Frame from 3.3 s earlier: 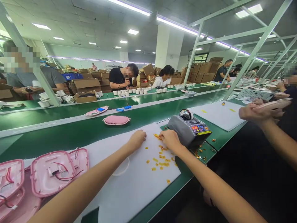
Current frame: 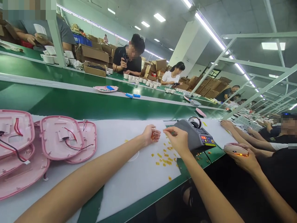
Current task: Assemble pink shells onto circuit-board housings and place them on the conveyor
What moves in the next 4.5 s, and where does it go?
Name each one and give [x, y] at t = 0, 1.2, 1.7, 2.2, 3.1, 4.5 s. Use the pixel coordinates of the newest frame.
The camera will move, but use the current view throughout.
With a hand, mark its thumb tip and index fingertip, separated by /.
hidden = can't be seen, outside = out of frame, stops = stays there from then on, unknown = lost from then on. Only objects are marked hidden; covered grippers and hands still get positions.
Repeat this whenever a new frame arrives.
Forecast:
bunch of yellow tape scraps: hidden [156, 149] [162, 148] [156, 142] [160, 149] [158, 151]
right hand: [165, 130]/[164, 131] [170, 153]/[169, 153] [165, 159]/[165, 159] [168, 146]/[170, 147] [162, 142]/[172, 143] [165, 163]/[162, 158]

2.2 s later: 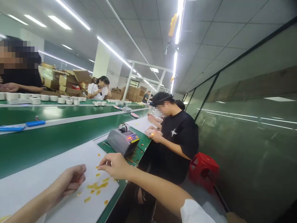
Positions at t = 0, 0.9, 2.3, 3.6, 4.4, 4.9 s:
bunch of yellow tape scraps: [77, 178] [83, 183] [88, 185] [88, 187] [83, 174] [78, 172]
left hand: [86, 171]/[81, 175] [89, 175]/[91, 171] [86, 189]/[89, 190] [86, 190]/[85, 194] [82, 177]/[86, 173] [81, 170]/[73, 176]
right hand: [95, 171]/[98, 171] [85, 173]/[96, 166] [99, 192]/[95, 190] [100, 186]/[98, 189] [86, 173]/[89, 171] [105, 188]/[103, 188]

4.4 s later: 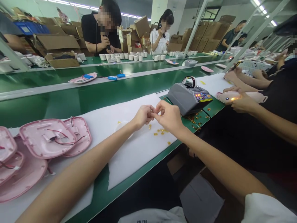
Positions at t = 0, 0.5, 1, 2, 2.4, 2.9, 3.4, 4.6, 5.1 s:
bunch of yellow tape scraps: [151, 114] [147, 112] [155, 122] [155, 120] [155, 120] [151, 121] [127, 105] [132, 108] [136, 111]
left hand: [150, 116]/[153, 115] [148, 111]/[144, 113] [156, 117]/[157, 125] [159, 116]/[157, 124] [156, 113]/[157, 121] [154, 114]/[153, 118] [126, 92]/[124, 99] [134, 95]/[131, 106] [135, 102]/[139, 109]
right hand: [152, 114]/[155, 113] [166, 131]/[164, 130] [167, 131]/[165, 133] [191, 116]/[191, 116] [197, 113]/[194, 114] [154, 122]/[148, 123] [142, 119]/[140, 119] [147, 119]/[146, 121] [150, 108]/[149, 106]

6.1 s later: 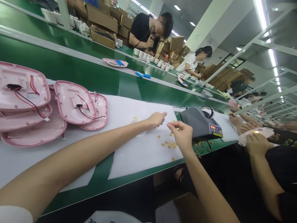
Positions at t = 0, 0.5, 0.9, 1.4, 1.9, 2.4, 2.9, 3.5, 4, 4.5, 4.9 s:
bunch of yellow tape scraps: [161, 119] [159, 114] [162, 122] [165, 124] [167, 128] [167, 129] [165, 129] [166, 128] [164, 126] [169, 131] [168, 129]
left hand: [165, 114]/[163, 121] [162, 108]/[159, 114] [165, 116]/[163, 123] [170, 120]/[164, 126] [172, 124]/[163, 129] [173, 126]/[165, 130] [171, 126]/[164, 131] [170, 125]/[164, 130] [170, 120]/[165, 129] [173, 127]/[171, 135] [173, 124]/[167, 132]
right hand: [165, 125]/[165, 127] [158, 137]/[158, 136] [168, 122]/[166, 124] [172, 145]/[167, 142] [174, 148]/[172, 147] [174, 146]/[172, 145] [176, 145]/[172, 145] [179, 139]/[178, 141] [175, 132]/[172, 130] [177, 144]/[176, 146] [178, 144]/[177, 146]

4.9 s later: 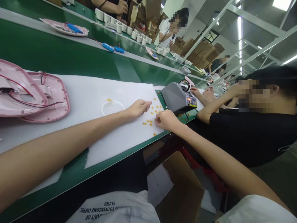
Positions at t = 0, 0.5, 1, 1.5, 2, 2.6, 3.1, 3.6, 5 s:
bunch of yellow tape scraps: [146, 107] [144, 106] [143, 104] [144, 106] [143, 104] [142, 104] stops
left hand: [151, 102]/[146, 110] [149, 99]/[142, 109] [147, 99]/[145, 107] [147, 101]/[147, 109] [147, 94]/[145, 108] [147, 97]/[141, 106] [144, 96]/[144, 105] [143, 96]/[141, 104] [144, 97]/[138, 103]
right hand: [159, 121]/[157, 123] [160, 115]/[159, 116] [158, 107]/[157, 105] [157, 112]/[155, 113] [149, 104]/[148, 105] [152, 109]/[151, 110] [151, 100]/[149, 101] [152, 114]/[150, 113] [147, 122]/[146, 123]

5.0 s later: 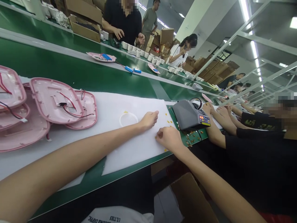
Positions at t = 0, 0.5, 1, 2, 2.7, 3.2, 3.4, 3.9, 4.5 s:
right hand: [159, 136]/[158, 136] [161, 122]/[160, 123] [162, 132]/[163, 129] [163, 137]/[162, 138] [167, 131]/[167, 132] [165, 123]/[164, 122] [163, 139]/[162, 139] [163, 139]/[163, 141] [165, 137]/[164, 138]

